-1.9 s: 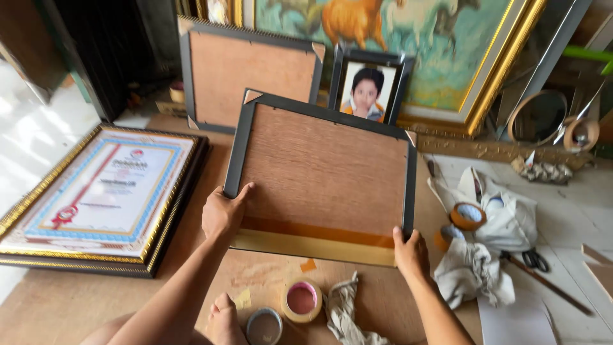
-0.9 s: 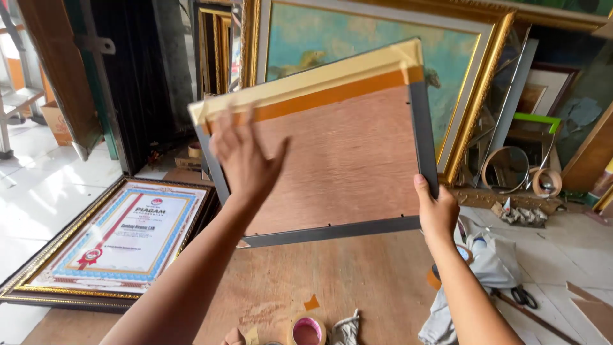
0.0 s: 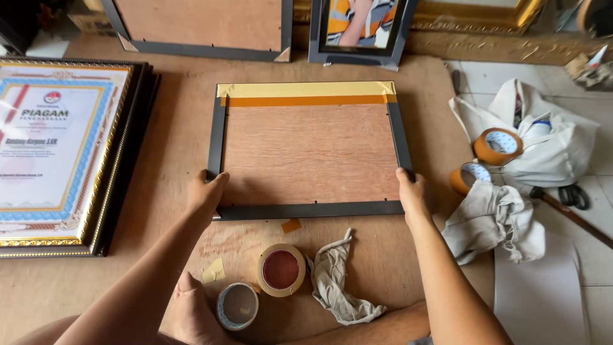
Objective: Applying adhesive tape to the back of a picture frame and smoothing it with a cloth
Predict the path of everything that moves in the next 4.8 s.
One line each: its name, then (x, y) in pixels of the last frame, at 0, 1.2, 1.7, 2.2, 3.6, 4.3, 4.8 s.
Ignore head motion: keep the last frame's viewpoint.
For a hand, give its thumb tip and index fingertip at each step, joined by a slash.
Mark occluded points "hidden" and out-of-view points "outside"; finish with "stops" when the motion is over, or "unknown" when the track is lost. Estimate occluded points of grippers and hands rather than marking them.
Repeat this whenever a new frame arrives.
thin roll of orange-brown tape: (238, 306) (238, 306) (245, 271) (264, 270) (264, 257) (265, 247) (276, 256)
left hand: (232, 176)/(216, 174) (267, 270)/(263, 262) (245, 241)/(256, 233) (258, 245)/(262, 237) (270, 274)/(274, 270) (269, 267)/(272, 263) (276, 261)/(273, 252)
right hand: (398, 167)/(403, 176) (277, 284)/(268, 263) (279, 293)/(276, 251) (297, 268)/(285, 235) (308, 248)/(305, 228) (298, 251)/(302, 232) (291, 251)/(289, 238)

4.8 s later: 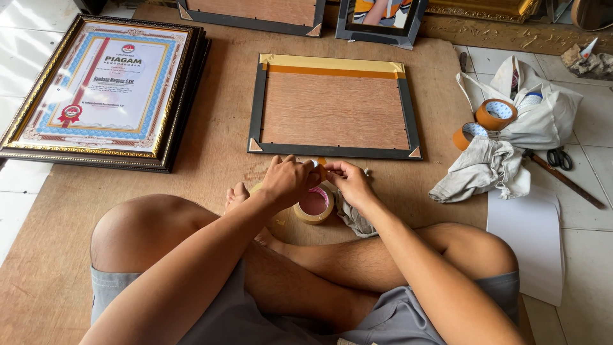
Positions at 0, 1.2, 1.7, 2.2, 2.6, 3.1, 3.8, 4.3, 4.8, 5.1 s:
thin roll of orange-brown tape: (315, 171) (251, 129) (265, 123) stops
left hand: (312, 180)/(309, 174) (261, 137)/(251, 114) (274, 133)/(269, 116) (274, 135)/(271, 121) (273, 134)/(270, 119) stops
right hand: (324, 174)/(323, 165) (424, 132)/(426, 131) (419, 146)/(422, 147) (418, 147)/(422, 149) (419, 144)/(422, 146) (415, 144)/(418, 144) (414, 147)/(428, 140) (409, 138)/(421, 140) (414, 137)/(420, 142) (417, 148)/(423, 138)

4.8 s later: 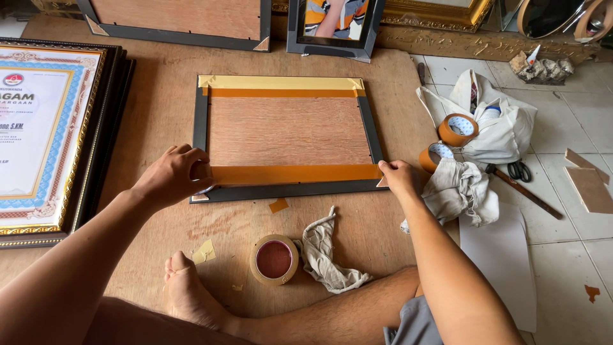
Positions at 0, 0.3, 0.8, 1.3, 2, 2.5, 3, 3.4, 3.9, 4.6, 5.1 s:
thin roll of orange-brown tape: (201, 176) (201, 176) (204, 179) (204, 180) (204, 178) (204, 177) (211, 180) (214, 181) stops
small off-white cloth rag: (326, 256) (326, 256) (324, 256) (360, 248) (358, 237) (357, 234) (355, 234) (349, 239) (353, 235) (345, 239) (357, 231)
left hand: (214, 181)/(206, 164) (213, 180)/(206, 163) (216, 182)/(209, 167) (214, 178)/(208, 166) (214, 175)/(208, 166) (212, 179)/(208, 166) (221, 180)/(219, 165) (222, 184)/(220, 169) stops
right hand: (378, 162)/(384, 165) (383, 176)/(387, 163) (329, 222)/(316, 212) (357, 173)/(359, 190) (380, 173)/(388, 180) (367, 175)/(373, 172) (379, 179)/(379, 166) (366, 168)/(368, 171) (380, 166)/(383, 173) (348, 194)/(343, 169) (384, 188)/(383, 175)

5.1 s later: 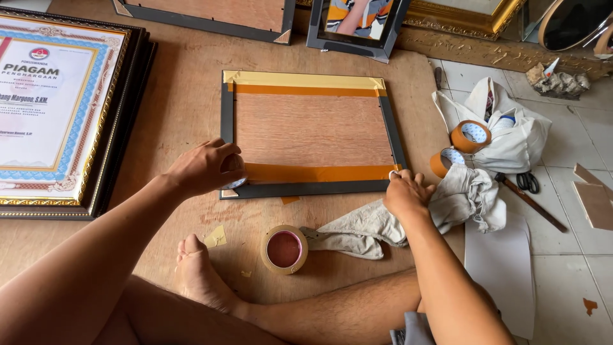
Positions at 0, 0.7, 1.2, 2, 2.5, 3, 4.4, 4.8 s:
thin roll of orange-brown tape: (233, 172) (256, 140) (243, 171) hidden hidden hidden hidden hidden
small off-white cloth rag: (364, 230) (361, 232) (360, 233) (360, 232) (360, 232) (359, 233) (354, 233) (351, 234)
left hand: (242, 174)/(237, 156) (271, 134)/(257, 115) (249, 172)/(250, 158) (260, 184)/(257, 169) (259, 181)/(254, 168) (263, 181)/(258, 171) stops
right hand: (394, 189)/(393, 176) (391, 188)/(400, 173) (386, 193)/(400, 175) (394, 190)/(398, 173) (391, 191)/(398, 174) (375, 195)/(388, 173) (362, 199)/(369, 168) (355, 201)/(361, 173)

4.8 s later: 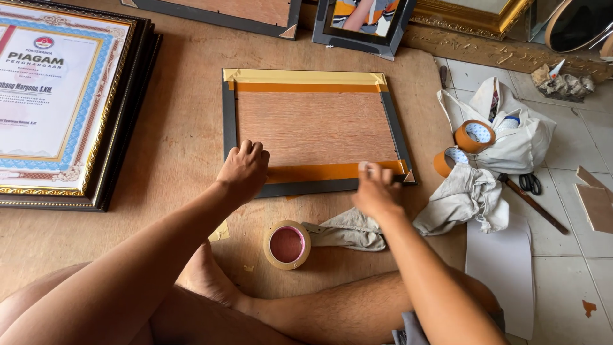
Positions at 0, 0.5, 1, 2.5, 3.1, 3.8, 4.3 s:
thin roll of orange-brown tape: hidden hidden hidden (186, 183) (189, 180) (210, 163) (263, 149)
small off-white cloth rag: (351, 230) (348, 226) (358, 203) (344, 194) (344, 192) (355, 216) (356, 219)
left hand: (264, 179)/(260, 165) (265, 178)/(260, 164) (265, 176)/(262, 164) (210, 177)/(204, 161) (207, 178)/(226, 158) (235, 148)/(241, 137) (276, 115)/(278, 105)
right hand: (356, 197)/(363, 170) (350, 191)/(339, 180) (313, 208)/(299, 184) (293, 210)/(286, 173) (293, 210)/(285, 172) (342, 195)/(358, 166) (346, 192)/(363, 167)

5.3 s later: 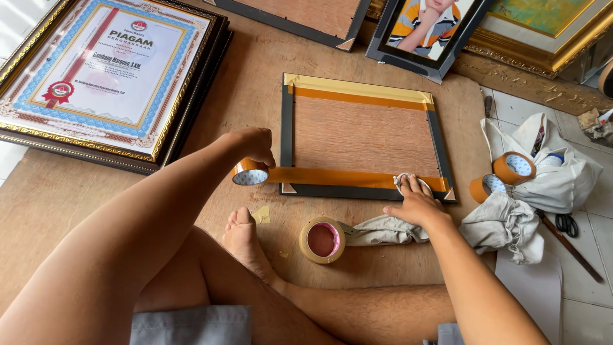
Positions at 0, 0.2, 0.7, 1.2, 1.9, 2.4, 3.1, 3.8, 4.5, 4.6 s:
thin roll of orange-brown tape: (250, 172) (251, 171) (252, 174) (252, 175) (252, 175) (252, 176) (272, 161) (247, 169) (257, 167) (258, 166)
small off-white cloth rag: (390, 228) (390, 228) (387, 228) (385, 228) (391, 205) (398, 217) (363, 194) (361, 197) (354, 199) (355, 199)
left hand: (273, 170)/(264, 154) (273, 167)/(272, 142) (268, 161)/(284, 147) (267, 159)/(285, 153) (265, 160)/(284, 152) (265, 162)/(284, 155) (291, 148)/(301, 139) (265, 157)/(282, 150) (268, 158)/(283, 161) (272, 155)/(284, 157)

